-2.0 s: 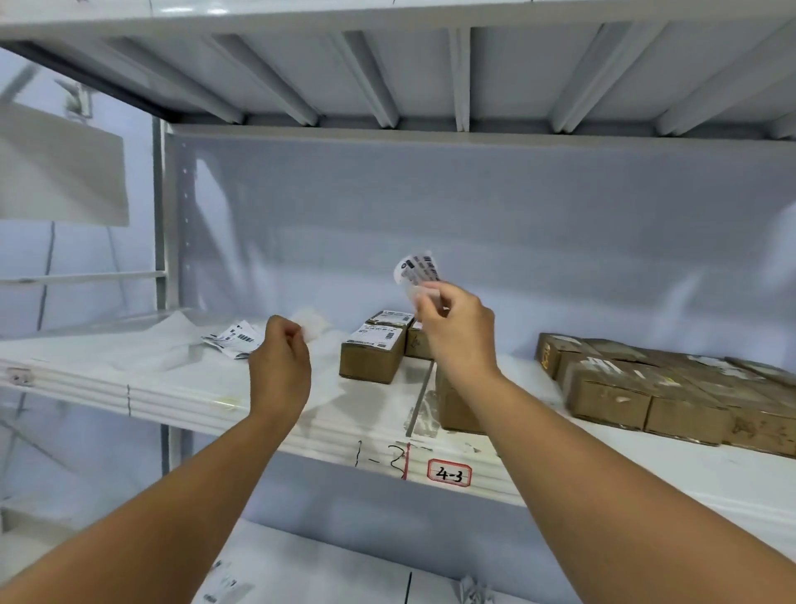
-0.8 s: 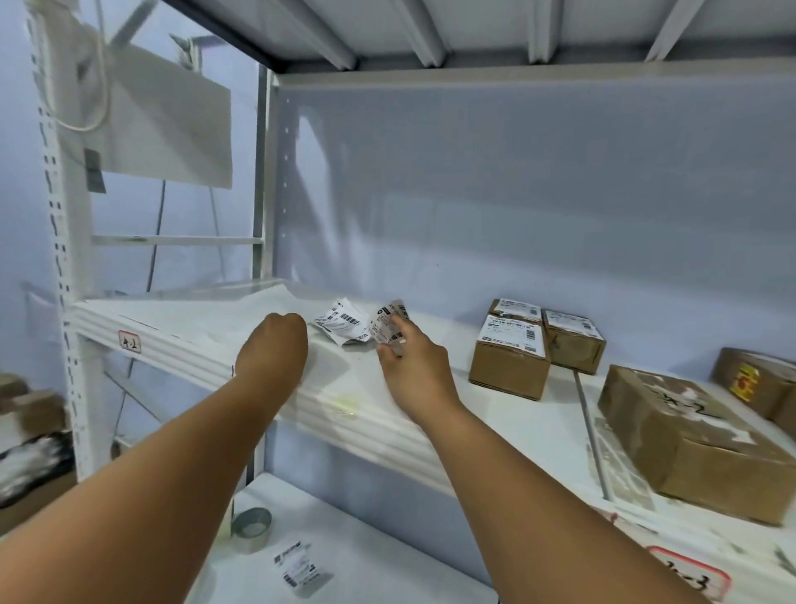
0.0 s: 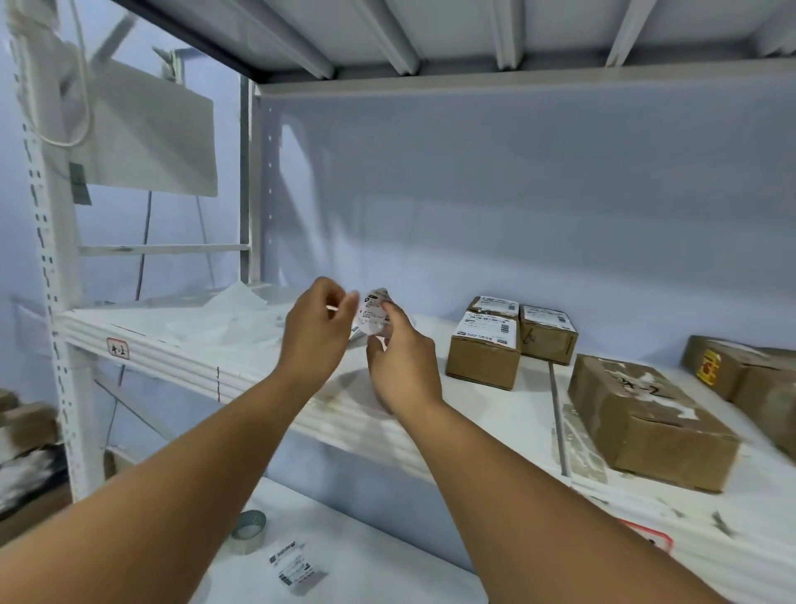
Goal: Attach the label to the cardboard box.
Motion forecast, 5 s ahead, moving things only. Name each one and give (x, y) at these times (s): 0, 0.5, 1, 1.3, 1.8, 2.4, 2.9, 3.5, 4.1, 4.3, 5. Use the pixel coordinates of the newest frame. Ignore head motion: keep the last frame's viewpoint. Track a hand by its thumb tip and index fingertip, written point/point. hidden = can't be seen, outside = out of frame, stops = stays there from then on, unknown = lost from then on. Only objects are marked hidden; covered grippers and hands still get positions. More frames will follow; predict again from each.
white printed shipping label: (374, 313) (509, 276) (679, 332) (651, 356) (659, 360) (653, 367) (654, 367) (661, 366) (652, 379) (658, 373) (661, 376)
left hand: (352, 295)/(352, 308) (485, 304)/(492, 275) (664, 365)/(663, 321) (623, 381)/(629, 338) (635, 380)/(645, 334) (629, 389)/(631, 333) (621, 386)/(630, 332) (635, 387)/(641, 332) (645, 387)/(620, 342) (654, 387)/(636, 377) (655, 392)/(651, 376)
right hand: (375, 335)/(379, 294) (556, 259)/(538, 282) (712, 344)/(693, 334) (689, 379)/(668, 367) (690, 393)/(679, 373) (683, 407)/(679, 377) (685, 409)/(680, 377) (689, 405)/(665, 378) (683, 400)/(655, 374) (680, 394)/(661, 371) (681, 391)/(662, 383)

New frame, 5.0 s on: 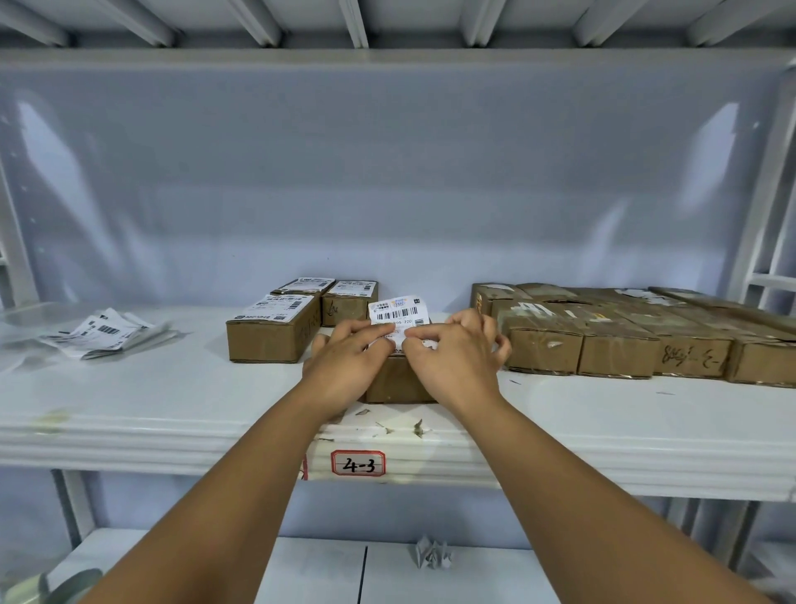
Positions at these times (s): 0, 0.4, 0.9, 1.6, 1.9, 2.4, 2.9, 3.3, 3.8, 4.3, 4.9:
left hand: (385, 335)/(400, 322) (391, 332)/(399, 320) (410, 335)/(421, 330) (424, 360)/(417, 323) (421, 359)/(416, 326) (417, 358)/(415, 319) (418, 358)/(410, 316) (418, 353)/(408, 307) (418, 353)/(393, 297) (417, 353)/(409, 318) (418, 354)/(410, 323)
right hand: (411, 329)/(405, 326) (418, 328)/(413, 300) (432, 323)/(416, 316) (434, 324)/(417, 319) (440, 335)/(426, 314) (430, 341)/(410, 320) (423, 323)/(422, 302) (410, 313)/(422, 296) (418, 295)/(428, 281) (443, 327)/(445, 310) (440, 333)/(421, 330)

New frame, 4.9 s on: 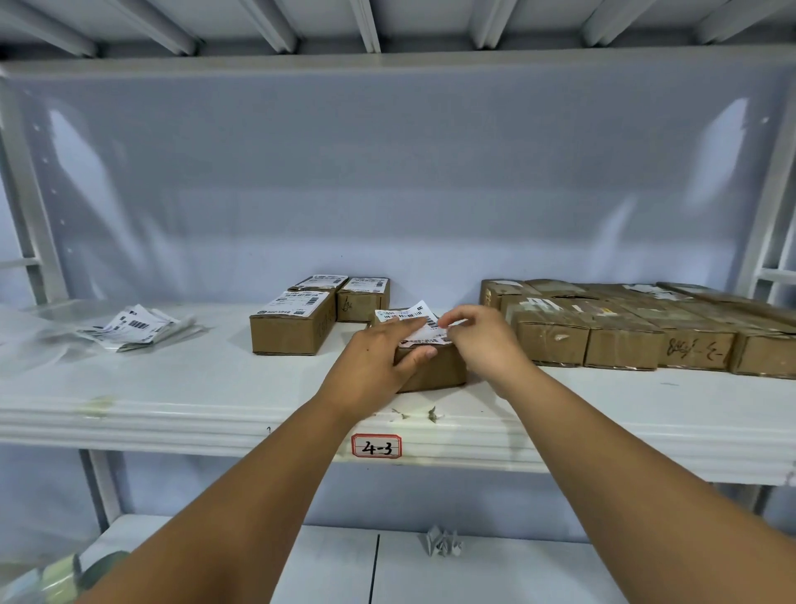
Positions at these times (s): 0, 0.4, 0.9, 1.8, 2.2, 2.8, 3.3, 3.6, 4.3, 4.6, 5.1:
white printed shipping label: (417, 325) (415, 323) (419, 327) (413, 321) (401, 311) (357, 304) (359, 305) (336, 306) stops
small brown cardboard box: (432, 360) (432, 360) (427, 356) (420, 352) (402, 345) (365, 329) (365, 325) (328, 321) stops
small brown cardboard box with white scuffs: (547, 331) (547, 331) (547, 331) (547, 331) (547, 331) (547, 331) (547, 331) (556, 332) (467, 326) (436, 330) (453, 341)
left hand: (431, 346)/(423, 317) (429, 346)/(419, 332) (424, 333)/(422, 339) (427, 344)/(418, 311) (410, 335)/(413, 323) (359, 326)/(365, 308) (354, 322)/(352, 315) (378, 344)/(380, 326) (387, 353)/(386, 344) (384, 351)/(390, 336) (299, 322)/(306, 300)
right hand: (451, 327)/(434, 324) (444, 328)/(420, 322) (430, 320)/(409, 307) (416, 343)/(412, 310) (400, 320)/(406, 310) (394, 342)/(383, 303) (428, 323)/(415, 323) (471, 320)/(469, 290) (437, 344)/(463, 313) (409, 354)/(430, 311) (310, 310)/(300, 292)

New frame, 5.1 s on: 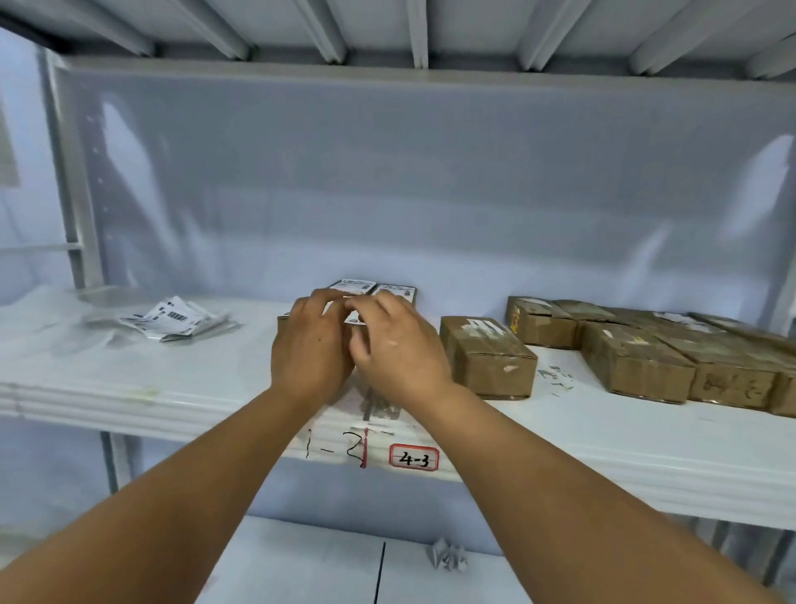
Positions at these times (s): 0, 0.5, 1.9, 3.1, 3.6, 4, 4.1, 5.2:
white printed shipping label: (172, 318) (165, 315) (110, 291) (193, 280) (305, 332) (402, 360) (421, 362) (470, 362)
left hand: (341, 328)/(348, 307) (167, 342)/(167, 335) (69, 306)/(80, 310) (135, 252)/(182, 281) (255, 282)/(252, 262) (373, 296)/(384, 284) (398, 298)/(406, 289) (470, 294)/(467, 303)
right hand: (357, 319)/(346, 300) (215, 337)/(203, 338) (191, 351)/(217, 356) (235, 245)/(214, 277) (324, 326)/(305, 313) (438, 269)/(426, 288) (446, 285)/(437, 294) (506, 326)/(477, 308)

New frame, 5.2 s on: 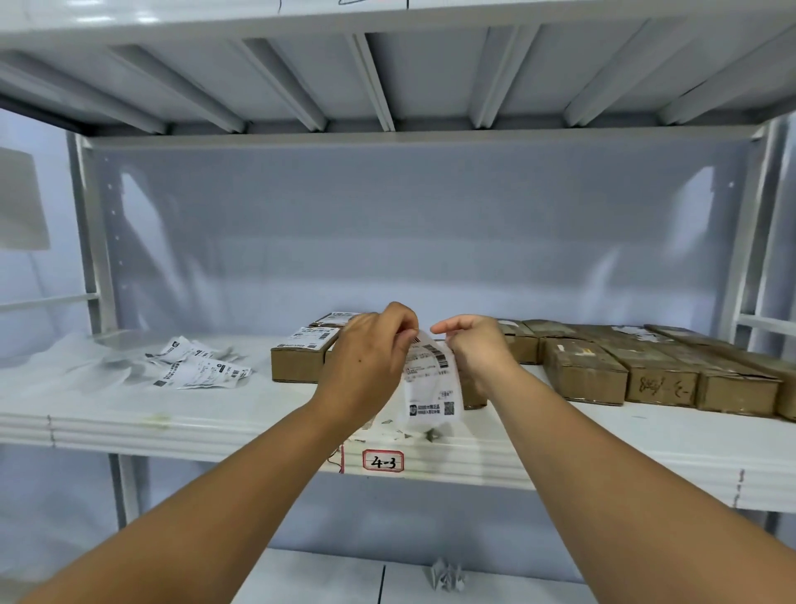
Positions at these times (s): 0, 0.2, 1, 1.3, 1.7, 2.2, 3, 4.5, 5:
white printed shipping label: (427, 377) (409, 345) (253, 332) (199, 347) (94, 347) (102, 344) (281, 305) (455, 325) (455, 322)
translucent backing paper: (404, 416) (456, 343) (390, 353) (267, 393) (130, 314) (43, 353) (43, 353) hidden hidden
left hand: (411, 321)/(411, 329) (383, 308)/(377, 306) (257, 332)/(255, 324) (198, 367)/(210, 346) (117, 360)/(104, 347) (105, 358)/(92, 343) (244, 290)/(246, 309) (426, 305)/(417, 294) (425, 321)/(438, 317)
right hand: (458, 346)/(430, 332) (494, 344)/(458, 328) (424, 326)/(400, 313) (292, 345)/(269, 342) (176, 309)/(154, 299) (141, 361)/(131, 352) (298, 284)/(304, 278) (472, 339)/(464, 322) (461, 340)/(459, 317)

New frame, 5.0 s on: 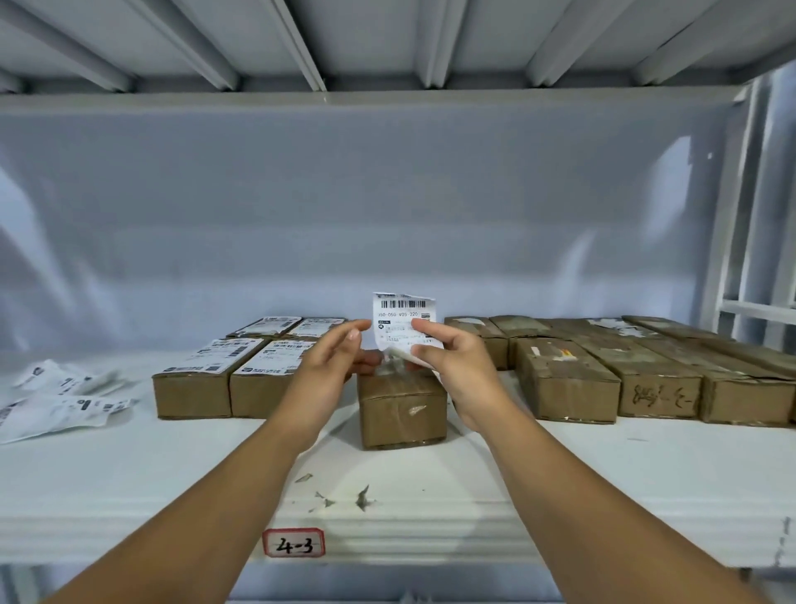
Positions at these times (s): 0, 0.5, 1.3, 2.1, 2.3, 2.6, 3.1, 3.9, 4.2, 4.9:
white printed shipping label: (404, 326) (391, 343) (401, 359) (403, 360) (401, 359) (399, 360) (395, 362) (398, 364) (400, 365) (401, 370)
left hand: (360, 328)/(379, 321) (382, 364)/(390, 359) (391, 378)/(398, 368) (392, 374)/(402, 368) (393, 378)/(401, 370) (396, 377)/(402, 373) (397, 381)/(407, 380) (393, 384)/(407, 378) (394, 383)/(407, 379) (389, 378)/(404, 369)
right hand: (412, 350)/(409, 320) (406, 357)/(392, 333) (425, 376)/(401, 358) (428, 380)/(397, 355) (424, 381)/(394, 354) (425, 377)/(394, 354) (415, 371)/(389, 350) (425, 371)/(402, 356) (436, 379)/(406, 358) (437, 383)/(407, 362)

